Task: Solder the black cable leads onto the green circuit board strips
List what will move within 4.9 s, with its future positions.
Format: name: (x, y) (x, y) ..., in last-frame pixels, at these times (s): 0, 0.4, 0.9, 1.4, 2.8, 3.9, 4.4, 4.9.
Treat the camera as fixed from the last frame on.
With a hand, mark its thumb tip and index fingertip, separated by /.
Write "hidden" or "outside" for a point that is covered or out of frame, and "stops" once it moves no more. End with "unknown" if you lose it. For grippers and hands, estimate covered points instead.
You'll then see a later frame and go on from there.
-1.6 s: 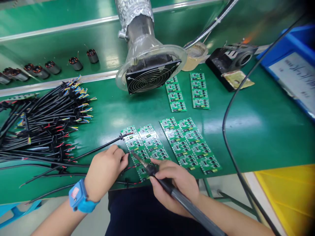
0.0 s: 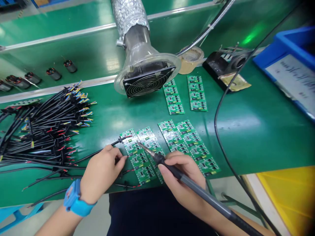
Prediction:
soldering iron: (185, 179) (186, 175) (163, 174) (159, 175) (170, 171) (181, 178) (205, 171) (215, 182)
black cable with red leads: (95, 153) (93, 154) (89, 163) (89, 165) (88, 165) (89, 157) stops
bunch of black cables with yellow and blue leads: hidden hidden hidden hidden hidden (49, 123) (43, 118) (95, 137)
left hand: (124, 155)/(120, 161) (125, 137)/(126, 137) (119, 147)/(119, 151) (119, 147)/(119, 150) (120, 147)/(118, 151) (66, 130)/(69, 118) (62, 119)/(52, 109) (107, 146)/(109, 141)
right hand: (162, 165)/(167, 165) (163, 161)/(168, 161) (144, 164)/(145, 162) (141, 164)/(142, 162) (149, 160)/(153, 160) (160, 165)/(164, 162) (181, 155)/(190, 155) (187, 162)/(199, 163)

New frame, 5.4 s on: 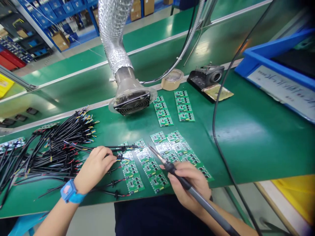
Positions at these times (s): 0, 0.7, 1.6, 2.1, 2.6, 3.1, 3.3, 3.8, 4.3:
soldering iron: (193, 192) (199, 203) (194, 205) (195, 205) (193, 202) (190, 203) (195, 201) (187, 198) (191, 196)
bunch of black cables with yellow and blue leads: (98, 149) (109, 146) stops
left hand: (115, 160)/(116, 160) (136, 182)/(137, 188) (138, 183)/(138, 190) (138, 182)/(138, 189) (138, 184)/(139, 189) (137, 184)/(138, 188) (137, 184)/(138, 188) (136, 184)/(139, 182) (137, 180)/(139, 181)
right hand: (171, 174)/(175, 174) (174, 192)/(177, 196) (171, 194)/(173, 198) (172, 195)/(173, 199) (171, 193)/(173, 196) (171, 195)/(171, 197) (173, 191)/(174, 193) (166, 188)/(167, 190) (169, 187)/(170, 189)

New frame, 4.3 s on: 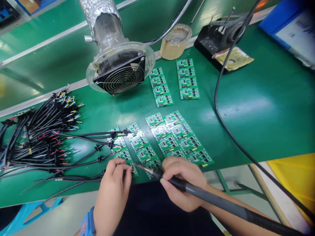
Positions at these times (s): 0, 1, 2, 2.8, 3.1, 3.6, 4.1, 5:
soldering iron: (190, 188) (194, 183) (179, 181) (181, 178) (181, 178) (176, 180) (175, 178) (172, 170)
black cable with yellow and blue leads: hidden (81, 139) (83, 157) (82, 157) (82, 158) (82, 158) (81, 159) (81, 161)
left hand: (129, 169)/(131, 169) (112, 148)/(114, 146) (125, 157)/(124, 163) (125, 158)/(125, 162) (125, 158)/(125, 163) (124, 157)/(124, 162) (124, 156)/(124, 161) (123, 154)/(124, 157)
right hand: (164, 177)/(165, 181) (166, 168)/(170, 170) (155, 170)/(156, 171) (157, 167)/(159, 170) (157, 168)/(159, 171) (152, 168)/(154, 170) (152, 166)/(154, 169) (149, 162)/(149, 162)

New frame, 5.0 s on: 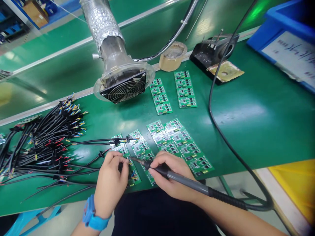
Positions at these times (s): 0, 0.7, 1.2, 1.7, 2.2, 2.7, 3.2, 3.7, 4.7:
soldering iron: (174, 176) (182, 169) (186, 169) (185, 169) (175, 170) (169, 168) stops
bunch of black cables with yellow and blue leads: (97, 142) (97, 142) (90, 143) hidden hidden hidden hidden hidden hidden
black cable with yellow and blue leads: (86, 167) (84, 168) (80, 166) (80, 166) (80, 166) hidden hidden hidden hidden
black cable with yellow and blue leads: hidden hidden hidden (61, 162) (81, 160) stops
left hand: (126, 161)/(128, 163) (125, 159)/(126, 165) (122, 145)/(121, 141) (86, 165)/(89, 153) (122, 152)/(123, 152) (123, 151)/(123, 155) (123, 151)/(123, 155) (122, 151)/(122, 155) (123, 148)/(123, 152)
right hand: (152, 168)/(152, 168) (160, 158)/(163, 158) (164, 156)/(166, 156) (162, 158)/(164, 157) (154, 162)/(155, 164) (148, 161)/(149, 160) (150, 159)/(151, 159) (147, 160)/(146, 159) (148, 159)/(148, 157)

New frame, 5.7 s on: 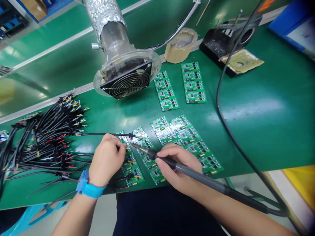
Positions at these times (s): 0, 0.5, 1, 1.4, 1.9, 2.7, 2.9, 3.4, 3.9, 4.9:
soldering iron: (182, 168) (208, 171) (206, 166) (169, 149) (164, 149) (162, 148) (162, 148) (166, 148) (158, 146) (158, 148)
black cable with yellow and blue leads: (102, 134) (104, 134) (88, 138) (83, 144) (84, 145) (84, 145) (84, 146) (83, 147) (82, 148) (79, 149)
left hand: (123, 144)/(122, 153) (123, 141)/(119, 141) (122, 133)/(128, 130) (122, 137)/(122, 140) (120, 137)/(120, 140) (120, 137)/(120, 141) (119, 137)/(119, 140) (118, 136)/(119, 140) (119, 134)/(119, 138) (119, 132)/(118, 138)
right hand: (158, 158)/(158, 157) (181, 154)/(185, 154) (177, 149)/(180, 148) (147, 143)/(148, 143) (144, 143)/(144, 143) (144, 143)/(144, 141) (142, 144)/(142, 141) (146, 142)/(145, 140) (143, 143)/(139, 138) (144, 144)/(139, 139)

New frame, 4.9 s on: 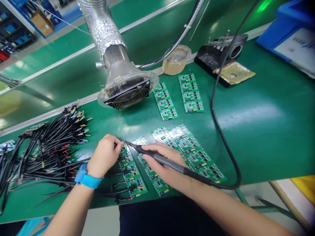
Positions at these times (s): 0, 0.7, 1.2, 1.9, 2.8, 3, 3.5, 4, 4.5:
soldering iron: (160, 159) (177, 158) (184, 157) (177, 154) (208, 194) (220, 209) outside outside outside
green circuit board strip: (130, 170) (130, 170) (96, 196) hidden hidden hidden hidden hidden hidden
bunch of black cables with red leads: hidden hidden hidden hidden (84, 173) (85, 174) (93, 168) stops
black cable with red leads: hidden hidden hidden hidden hidden hidden (99, 201) (99, 211) (101, 209)
left hand: (122, 142)/(121, 148) (122, 142)/(118, 149) (47, 213)/(46, 203) unknown
right hand: (146, 155)/(142, 149) (159, 149)/(156, 144) (163, 148)/(161, 141) (159, 147)/(158, 139) (182, 174)/(177, 168) (193, 191)/(190, 188) outside outside outside

